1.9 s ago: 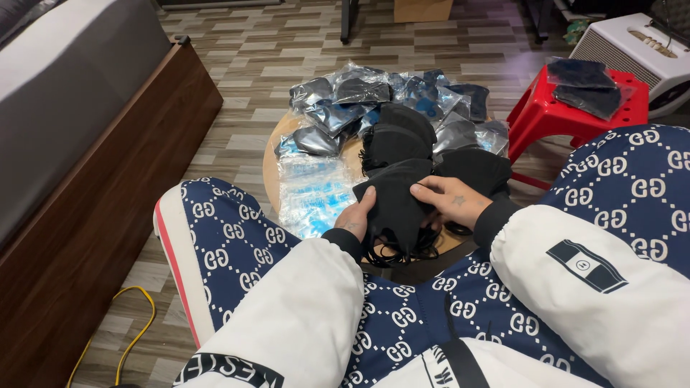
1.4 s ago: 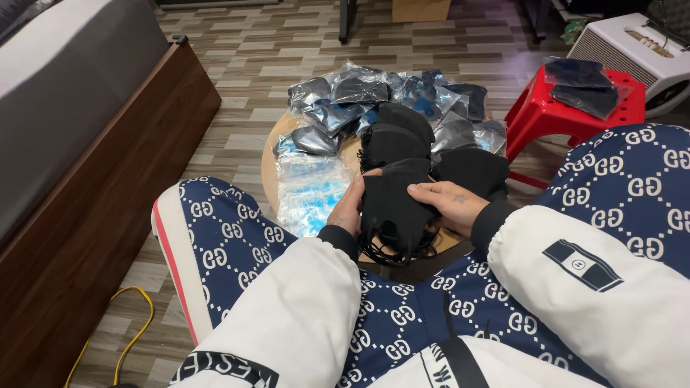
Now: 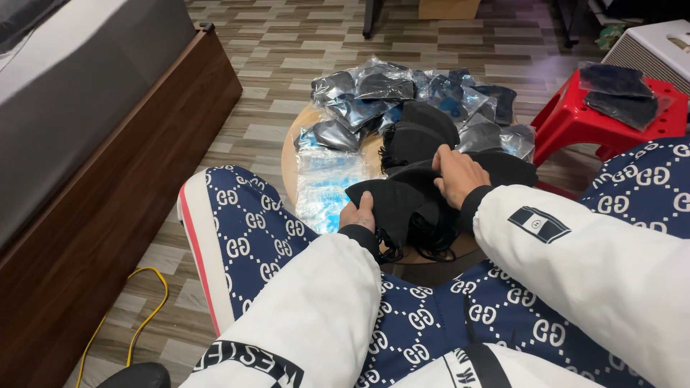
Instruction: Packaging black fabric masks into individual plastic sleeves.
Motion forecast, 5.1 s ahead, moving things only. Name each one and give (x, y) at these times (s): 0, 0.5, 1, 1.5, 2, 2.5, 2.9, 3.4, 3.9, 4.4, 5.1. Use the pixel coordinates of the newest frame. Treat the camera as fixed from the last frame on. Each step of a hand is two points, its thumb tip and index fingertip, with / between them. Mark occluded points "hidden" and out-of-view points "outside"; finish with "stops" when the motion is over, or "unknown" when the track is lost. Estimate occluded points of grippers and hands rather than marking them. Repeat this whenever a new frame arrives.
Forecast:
stack of black fabric masks: (385, 205) (380, 204) (404, 209) (414, 208) (418, 202) (418, 213) (384, 205) (384, 205) (379, 202) (401, 206) (414, 207)
left hand: (366, 193)/(360, 199) (363, 190)/(355, 197) (391, 190)/(385, 195) (396, 179)/(386, 198) (379, 166)/(392, 159) (418, 187)/(401, 199) (368, 190)/(358, 199) (368, 190)/(359, 198) (363, 191)/(353, 201) (379, 186)/(374, 193) (399, 174)/(388, 185)
right hand: (439, 184)/(441, 169) (469, 161)/(467, 157) (439, 194)/(440, 190) (437, 192)/(442, 188) (439, 186)/(430, 194) (433, 189)/(429, 198) (439, 203)/(439, 199) (432, 210)/(431, 202) (455, 177)/(453, 162) (440, 195)/(436, 190) (446, 198)/(442, 205)

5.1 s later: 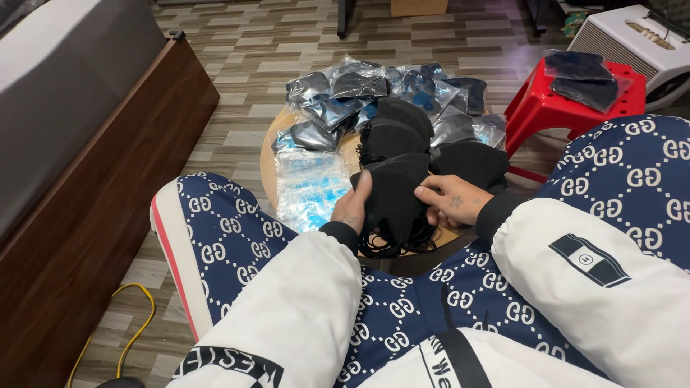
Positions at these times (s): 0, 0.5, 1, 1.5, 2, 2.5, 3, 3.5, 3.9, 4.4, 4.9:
stack of black fabric masks: (390, 202) (395, 195) (403, 212) (410, 184) (414, 181) (414, 183) (414, 183) (411, 183) (409, 185) (366, 205) (389, 179)
clear plastic sleeve: (310, 191) (310, 191) (310, 191) (310, 191) (310, 191) (324, 198) (322, 187) (318, 184) (313, 182) (312, 178) (325, 171)
left hand: (372, 169)/(365, 181) (354, 162)/(365, 154) (385, 188)/(382, 184) (361, 187)/(353, 186) (318, 198)/(302, 197) (312, 204)/(295, 200) (296, 189)/(289, 191) (290, 180)/(282, 176) (284, 180)/(278, 183) (288, 193)/(291, 198) (292, 170)/(284, 188)
right hand: (420, 190)/(417, 198) (415, 178)/(408, 186) (417, 186)/(416, 191) (425, 178)/(427, 178) (428, 173)/(432, 170) (425, 178)/(429, 175) (426, 177)/(430, 174) (424, 178)/(429, 176) (424, 179)/(429, 175) (373, 190)/(384, 184) (391, 166)/(394, 163)

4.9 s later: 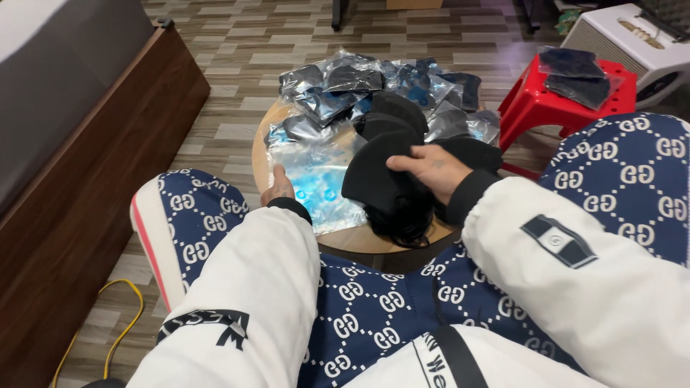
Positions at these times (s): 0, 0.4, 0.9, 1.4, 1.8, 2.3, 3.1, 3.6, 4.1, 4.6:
stack of black fabric masks: (383, 175) (440, 161) (425, 171) (416, 199) (443, 142) (433, 132) (397, 195) (394, 160) (374, 146) (390, 128)
clear plastic sleeve: (318, 167) (377, 188) (363, 178) (377, 169) (383, 177) (392, 184) (397, 187) (394, 159) (378, 142) (390, 119)
left hand: (285, 166)/(277, 184) (278, 168)/(275, 199) (289, 147)/(300, 189) (343, 160)/(341, 170) (365, 168)/(357, 163) (388, 176)/(375, 163) (401, 165)/(395, 149) (373, 160)/(359, 150) (357, 145)/(341, 142) (359, 129)/(361, 133)
right hand: (385, 162)/(388, 159) (444, 146)/(444, 144) (433, 160)/(432, 152) (422, 189)/(418, 181) (440, 132)/(444, 127) (433, 125)/(435, 122) (421, 171)/(408, 169) (425, 158)/(417, 156) (453, 119)/(448, 118) (418, 159)/(419, 159)

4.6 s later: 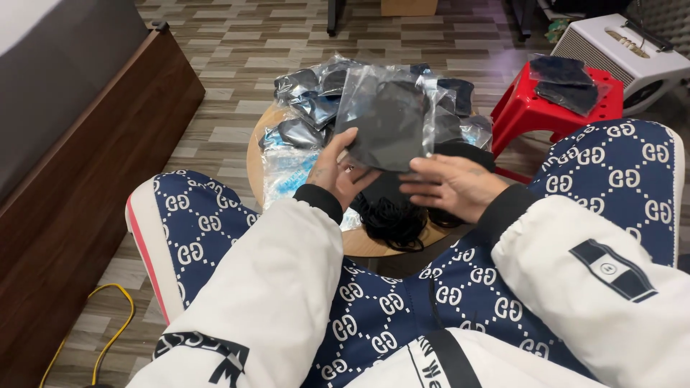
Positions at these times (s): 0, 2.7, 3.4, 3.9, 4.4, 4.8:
left hand: (356, 130)/(357, 134) (350, 172)/(351, 172) (334, 214)/(316, 208) (333, 207)/(317, 193) (345, 207)/(345, 203) (347, 210)/(349, 206)

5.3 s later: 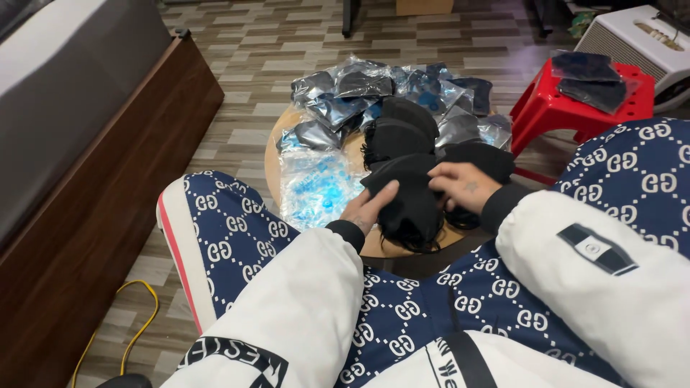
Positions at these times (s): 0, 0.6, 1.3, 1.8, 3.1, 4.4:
stack of black fabric masks: (403, 196) (367, 210) (361, 206) (364, 208) (396, 206) (372, 208)
left hand: (404, 185)/(385, 186) (366, 202)/(350, 205) (357, 201)/(345, 209) (360, 202)/(349, 210) (385, 170)/(377, 194) (360, 195)/(350, 205)
right hand: (433, 181)/(428, 177) (428, 204)/(422, 193) (409, 219)/(407, 203) (414, 200)/(412, 196) (426, 197)/(429, 192) (444, 184)/(442, 181)

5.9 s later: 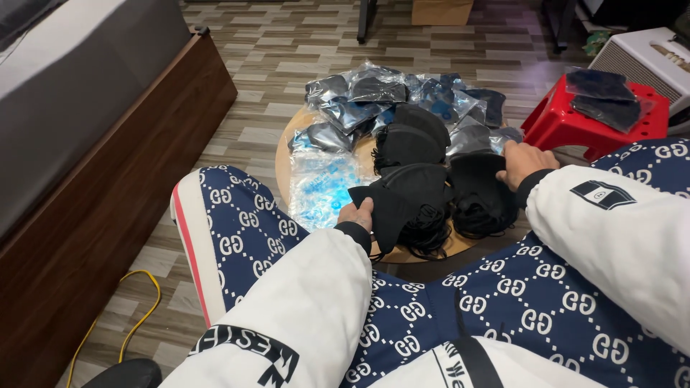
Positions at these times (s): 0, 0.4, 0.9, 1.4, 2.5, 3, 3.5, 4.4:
stack of black fabric masks: (381, 211) (383, 209) (393, 209) (412, 211) (420, 213) (389, 209) stops
black fabric mask: (479, 176) (493, 155) (424, 206) (421, 209) (424, 213) (392, 209) stops
black fabric mask: hidden hidden (504, 177) (504, 177) (504, 177) (504, 177) (482, 177) (499, 170)
left hand: (372, 196)/(360, 203) (370, 196)/(365, 203) (388, 194)/(381, 203) (405, 172)/(399, 200) (402, 174)/(410, 177) (378, 196)/(371, 204) (384, 196)/(376, 204) (377, 195)/(367, 200)
right hand: (503, 176)/(511, 158) (524, 144)/(521, 135) (452, 192)/(443, 184) (442, 204)/(446, 201) (441, 194)/(435, 199) (478, 181)/(477, 173) (490, 192)/(502, 163) (508, 160)/(506, 157)

